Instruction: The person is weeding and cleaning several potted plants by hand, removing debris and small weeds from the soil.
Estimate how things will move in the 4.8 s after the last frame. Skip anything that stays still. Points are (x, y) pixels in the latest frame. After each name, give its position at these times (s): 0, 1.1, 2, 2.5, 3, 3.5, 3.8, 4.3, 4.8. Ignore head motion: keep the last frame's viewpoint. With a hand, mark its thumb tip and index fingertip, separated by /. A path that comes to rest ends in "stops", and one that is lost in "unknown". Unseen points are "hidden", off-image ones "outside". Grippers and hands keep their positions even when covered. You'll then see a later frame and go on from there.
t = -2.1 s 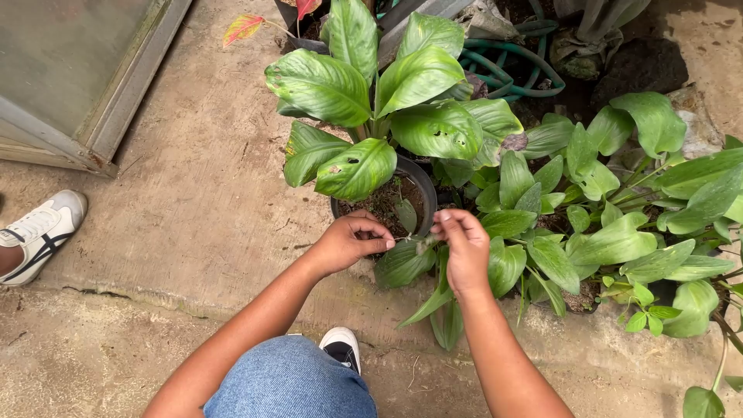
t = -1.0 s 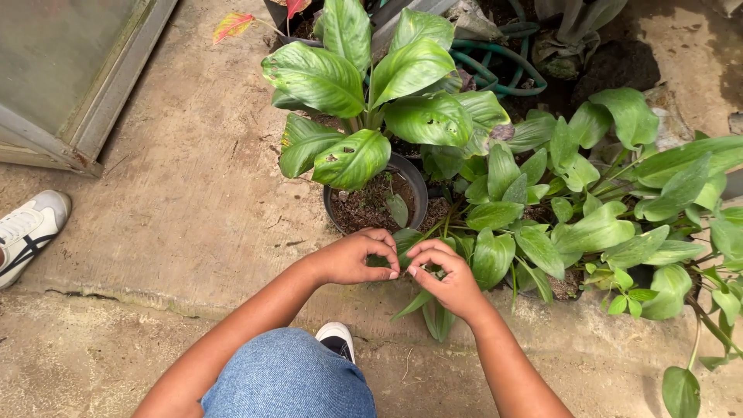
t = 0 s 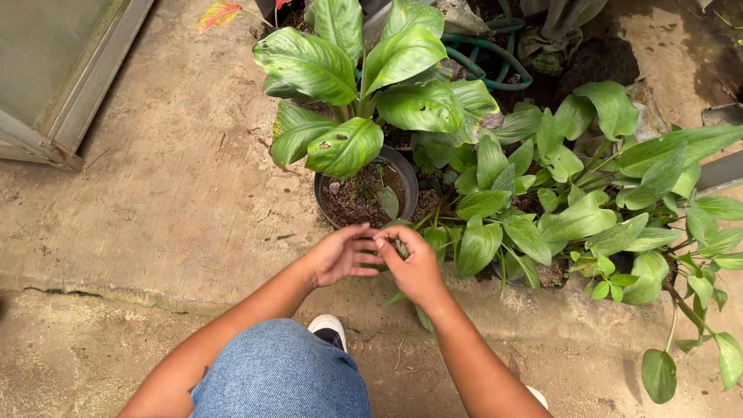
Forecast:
tiny green weed sprig: hidden hidden hidden hidden hidden (404, 192) (385, 208) (358, 235) (356, 230)
left hand: (369, 221)/(382, 233) (350, 254)/(353, 245) (312, 234)/(314, 233) (332, 238)/(326, 233) (330, 250)/(330, 243) (325, 229)/(326, 221) (335, 221)/(338, 208) (360, 245)/(360, 225) (351, 231)/(352, 224)
right hand: (380, 241)/(377, 235) (353, 242)/(350, 236) (386, 186)/(383, 179) (384, 189)/(383, 183) (389, 184)/(389, 180) (406, 191)/(408, 187) (389, 211)/(390, 204) (360, 241)/(369, 234) (358, 243)/(362, 240)

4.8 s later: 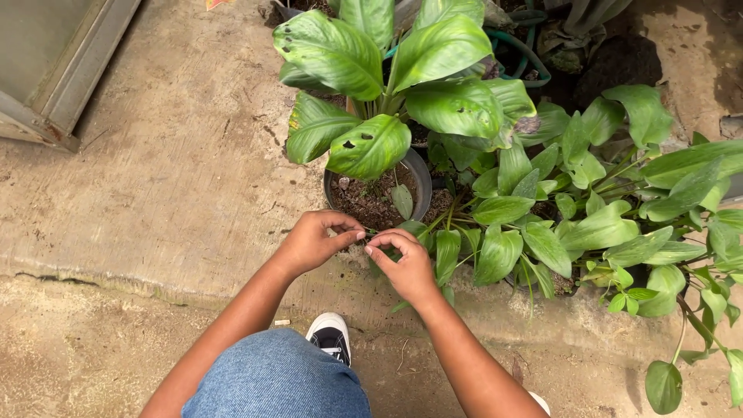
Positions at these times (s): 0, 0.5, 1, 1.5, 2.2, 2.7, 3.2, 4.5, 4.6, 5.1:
tiny green weed sprig: (366, 235) (317, 220) (320, 224) stops
left hand: (361, 237)/(363, 229) (318, 220)/(317, 214) (313, 233)/(304, 213) (357, 155)/(340, 144) (352, 184)/(339, 174) (349, 167)/(334, 158) (331, 178)/(315, 170) (308, 242)/(309, 233) (301, 239)/(303, 230) (305, 235)/(308, 227)
right hand: (367, 249)/(372, 246) (386, 251)/(386, 246) (392, 250)/(392, 243) (396, 261)/(391, 239) (394, 264)/(391, 246) (395, 259)/(391, 245) (393, 259)/(386, 246) (396, 236)/(390, 226) (400, 209)/(398, 201) (387, 200)/(385, 193)

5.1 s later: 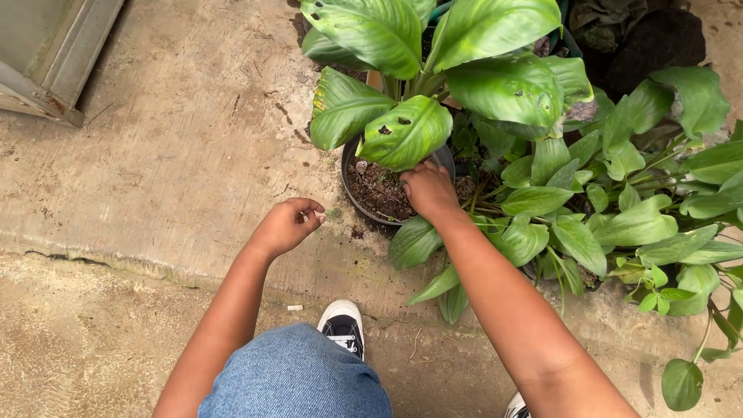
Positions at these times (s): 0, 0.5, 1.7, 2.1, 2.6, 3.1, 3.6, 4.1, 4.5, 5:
left hand: (319, 222)/(322, 213) (325, 214)/(329, 206) (384, 225)/(384, 195) (385, 222)/(385, 215) (373, 224)/(371, 221) (376, 228)/(376, 223) (377, 213)/(378, 204) (365, 217)/(363, 208) (334, 221)/(334, 207) (364, 229)/(369, 216)
right hand: (405, 187)/(402, 179) (404, 184)/(404, 180) (396, 210)/(395, 202) (391, 224)/(391, 213) (388, 225)/(389, 212) (423, 206)/(420, 200) (401, 257)/(408, 221) (419, 226)/(419, 217) (397, 190)/(395, 186) (391, 180)/(383, 175)

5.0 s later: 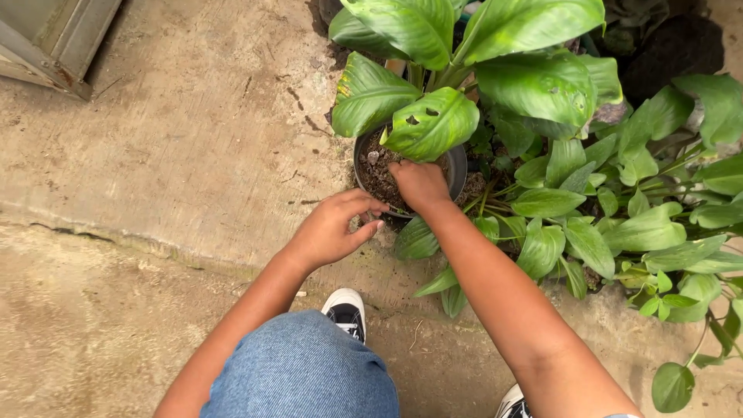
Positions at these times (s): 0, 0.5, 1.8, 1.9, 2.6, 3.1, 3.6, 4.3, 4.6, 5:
left hand: (380, 223)/(385, 210) (392, 228)/(397, 220) (435, 208)/(436, 184) (434, 206)/(436, 183) (386, 188)/(387, 184) (331, 257)/(317, 247) (398, 192)/(405, 189) (386, 179)/(385, 177) (392, 185)/(386, 181) (395, 189)/(384, 184)
right hand: (404, 175)/(396, 169) (395, 181)/(399, 189) (444, 208)/(448, 206) (441, 204)/(443, 202) (440, 215)/(442, 206) (433, 161)/(435, 153) (423, 148)/(422, 143) (434, 151)/(434, 141) (438, 153)/(438, 153) (437, 154)/(439, 148)

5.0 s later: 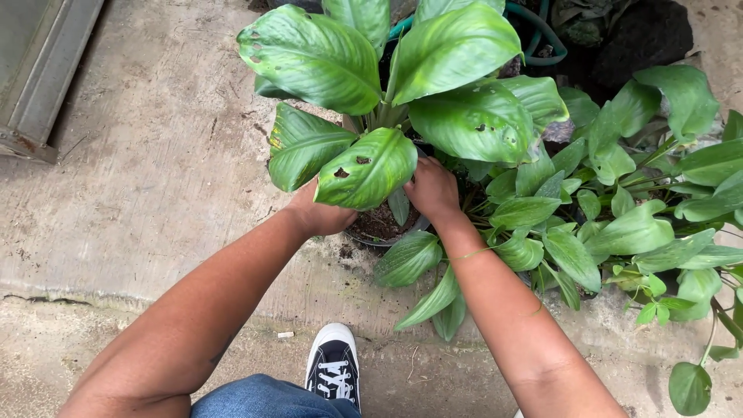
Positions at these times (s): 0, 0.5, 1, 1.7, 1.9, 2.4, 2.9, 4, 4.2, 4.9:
small grey-green leaf with thin stem: (398, 207) (398, 207) (398, 207) (398, 207) (394, 186) (356, 243) hidden (361, 272) stops
left hand: (364, 216)/(354, 212) (405, 217)/(402, 201) (400, 269)/(403, 266) (349, 275)/(343, 248) (350, 251)/(346, 243) (364, 215)/(368, 223) (370, 288)/(373, 288) (365, 235)/(357, 232) (365, 244)/(356, 244) (367, 247)/(358, 237)
right hand: (405, 175)/(407, 168) (426, 199)/(425, 194) (414, 266)/(418, 248) (388, 200)/(396, 185) (395, 187)/(403, 176) (370, 269)/(370, 256) (407, 194)/(402, 184) (432, 268)/(412, 233) (409, 231)/(417, 237) (409, 201)/(408, 196)

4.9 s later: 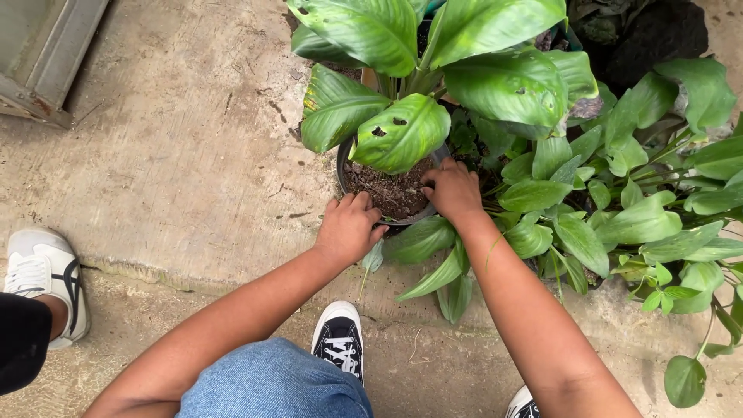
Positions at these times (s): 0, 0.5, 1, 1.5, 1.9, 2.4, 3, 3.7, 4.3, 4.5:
left hand: (382, 231)/(374, 221) (382, 233)/(376, 218) (409, 211)/(409, 186) (400, 219)/(401, 216) (383, 239)/(384, 239) (367, 269)/(375, 258) (374, 241)/(379, 241) (369, 203)/(370, 197) (377, 201)/(379, 191) (399, 206)/(395, 189)
right hand: (425, 188)/(424, 183) (426, 187)/(427, 185) (431, 207)/(431, 203) (417, 237)/(411, 206) (415, 199)/(407, 190) (395, 222)/(386, 214) (402, 207)/(399, 204) (383, 222)/(382, 216) (407, 189)/(408, 179) (405, 191)/(408, 183)

